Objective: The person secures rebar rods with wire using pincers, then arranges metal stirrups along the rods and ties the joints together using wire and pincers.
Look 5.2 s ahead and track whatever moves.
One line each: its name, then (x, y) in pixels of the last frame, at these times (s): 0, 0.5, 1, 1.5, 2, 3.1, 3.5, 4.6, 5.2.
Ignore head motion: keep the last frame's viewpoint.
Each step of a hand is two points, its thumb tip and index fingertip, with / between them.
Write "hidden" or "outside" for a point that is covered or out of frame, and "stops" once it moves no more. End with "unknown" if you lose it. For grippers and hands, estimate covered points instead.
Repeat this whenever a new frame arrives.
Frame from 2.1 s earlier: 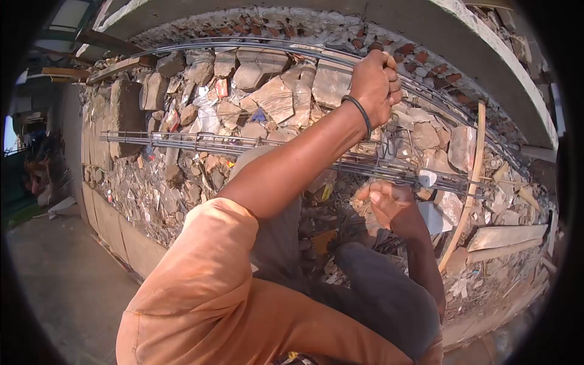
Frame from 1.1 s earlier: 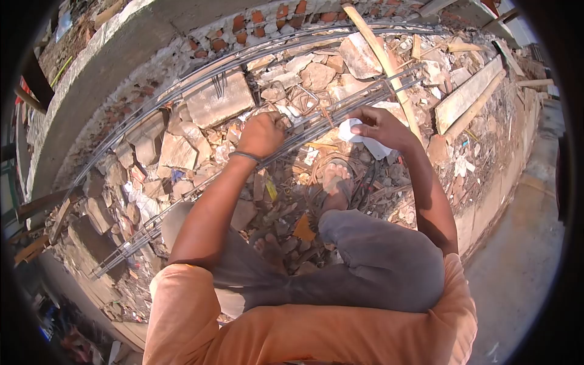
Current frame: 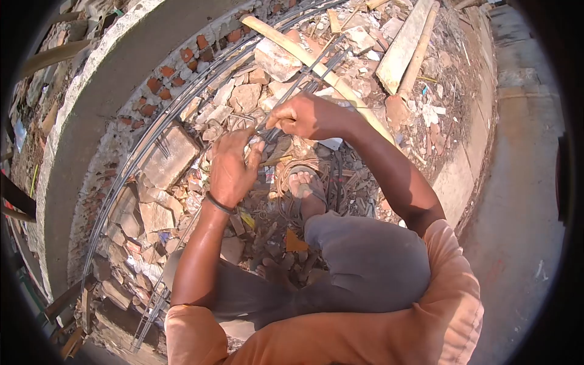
thin piece of tie wire: (266, 124) (264, 118) (299, 75) (293, 93) (288, 124) (227, 119) (237, 171) (207, 142) (232, 115)
left hand: (254, 150)/(251, 127) (212, 137)/(214, 130) (211, 143)/(218, 130) (209, 151)/(216, 134) (148, 131)/(140, 122) (136, 114)/(142, 119) (151, 110)/(157, 117) (162, 107)/(174, 98) (193, 92)/(203, 90)
right hand: (284, 126)/(273, 124) (319, 132)/(316, 129) (316, 81)/(307, 85) (310, 94)/(313, 94) (303, 125)/(300, 127) (278, 119)/(278, 120) (277, 162)/(283, 163) (228, 159)/(234, 167) (264, 134)/(254, 132)

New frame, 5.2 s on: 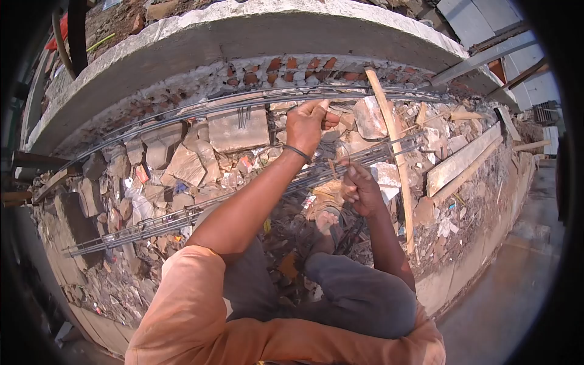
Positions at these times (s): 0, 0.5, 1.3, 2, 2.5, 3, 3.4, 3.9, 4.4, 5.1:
thin piece of tie wire: (339, 141) (353, 148) hidden hidden (349, 114) (350, 102) (347, 112) (325, 126) (324, 142) (320, 144)
left hand: (328, 104)/(332, 108) (330, 122)/(332, 123) (304, 109)/(303, 115) (312, 125)/(310, 128) (296, 130)/(296, 135) (347, 134)/(339, 131) (339, 133)/(335, 140) (329, 161)/(331, 150) (333, 173)/(338, 166) (328, 156)/(323, 159)
right hand: (351, 171)/(340, 163) (375, 168)/(368, 162) (372, 152)/(366, 159) (380, 101)/(361, 98) (402, 89)/(392, 86) (367, 79)/(358, 78) (362, 85)/(357, 87) (328, 101)/(322, 106) (316, 116)/(311, 125) (314, 112)/(305, 119)

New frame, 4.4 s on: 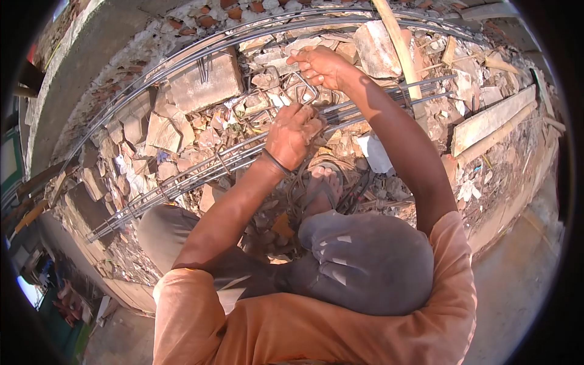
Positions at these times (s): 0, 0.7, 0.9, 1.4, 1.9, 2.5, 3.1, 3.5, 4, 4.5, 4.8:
thin piece of tie wire: (304, 88) (293, 95) (292, 92) hidden hidden hidden hidden (315, 138) (322, 131) (316, 130) (313, 128)
left hand: (316, 131)/(322, 123) (306, 110)/(301, 113) (297, 95)/(292, 102) (303, 102)/(296, 104) (302, 103)/(295, 99) (294, 103)/(285, 98) (303, 123)/(297, 111) (296, 137)/(308, 111) (310, 123)/(309, 122) (306, 120)/(307, 119) (308, 118)/(310, 118)
right hand: (292, 53)/(288, 65) (275, 52)/(268, 62) (297, 67)/(290, 76) (343, 127)/(330, 127) (329, 138)/(321, 136) (332, 137)/(319, 136) (335, 143)/(322, 143) (336, 142)/(323, 139) (356, 126)/(339, 122) (326, 145)/(324, 140) (316, 143)/(323, 139)

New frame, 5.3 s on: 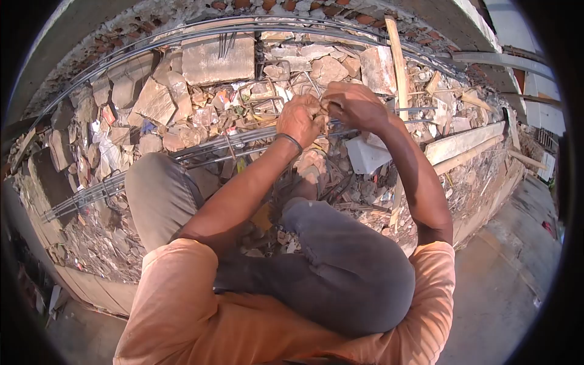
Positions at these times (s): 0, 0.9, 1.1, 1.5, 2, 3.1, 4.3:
black pincers with red-banded handles: hidden hidden hidden hidden hidden (380, 208) (346, 91)
thin piece of tie wire: (323, 107) (323, 106) (320, 108) (321, 108) (328, 122) (316, 96) (316, 109)
left hand: (322, 121)/(319, 113) (323, 118)/(320, 117) (321, 120)/(320, 117) (321, 118)/(320, 116) (319, 119)/(321, 115) (303, 93)/(303, 88) (308, 121)/(312, 108)
right hand: (330, 111)/(328, 105) (331, 99)/(323, 95) (329, 104)/(323, 101) (332, 107)/(330, 109) (334, 123)/(334, 122) (366, 221)/(363, 215) (369, 80)/(367, 73)

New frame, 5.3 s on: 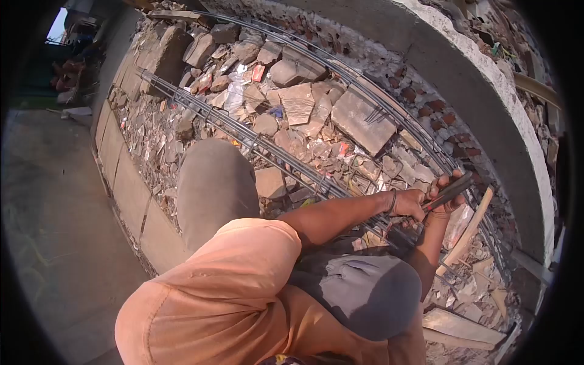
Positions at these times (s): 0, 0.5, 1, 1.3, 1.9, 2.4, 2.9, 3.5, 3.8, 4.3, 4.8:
black pincers with red-banded handles: (440, 197) (433, 188) (431, 204) (431, 222) (445, 196) (430, 197) (437, 214) (434, 226) (437, 228) (447, 199) (430, 199)
thin piece of tie wire: hidden hidden (401, 205) (390, 211) hidden hidden hidden hidden hidden hidden hidden
left hand: (420, 222)/(422, 218) (423, 218)/(420, 190) (416, 172)/(410, 185) (384, 206)/(371, 203) (424, 213)/(426, 200) (421, 210)/(419, 203) (424, 224)/(423, 209) (421, 234)/(427, 220) (422, 235)/(427, 221) (425, 221)/(427, 206) (427, 215)/(424, 216)
right hand: (459, 200)/(456, 170) (455, 162)/(445, 162) (468, 186)/(457, 167) (478, 223)/(471, 208) (456, 172)/(459, 175) (454, 165)/(445, 164) (469, 201)/(461, 191) (470, 226)/(467, 210) (471, 229)/(466, 213) (459, 177)/(458, 184) (464, 176)/(449, 167)

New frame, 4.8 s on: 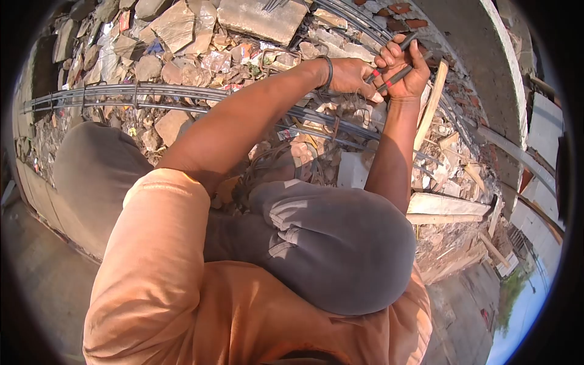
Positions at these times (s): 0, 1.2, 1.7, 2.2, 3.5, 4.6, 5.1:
black pincers with red-banded handles: (381, 78) (399, 82) (385, 72) (388, 73) (386, 90) (428, 218) (413, 140)
left hand: (382, 97)/(377, 99) (379, 106)/(368, 89) (384, 91)/(383, 97) (379, 97)/(366, 71) (368, 94)/(377, 68) (324, 125)/(319, 107) (313, 117)/(307, 111)
right hand: (421, 46)/(398, 37) (422, 50)/(408, 53) (433, 47)/(391, 27) (411, 31)/(395, 41) (422, 58)/(414, 65) (455, 229)/(450, 233) (445, 140)/(446, 153)

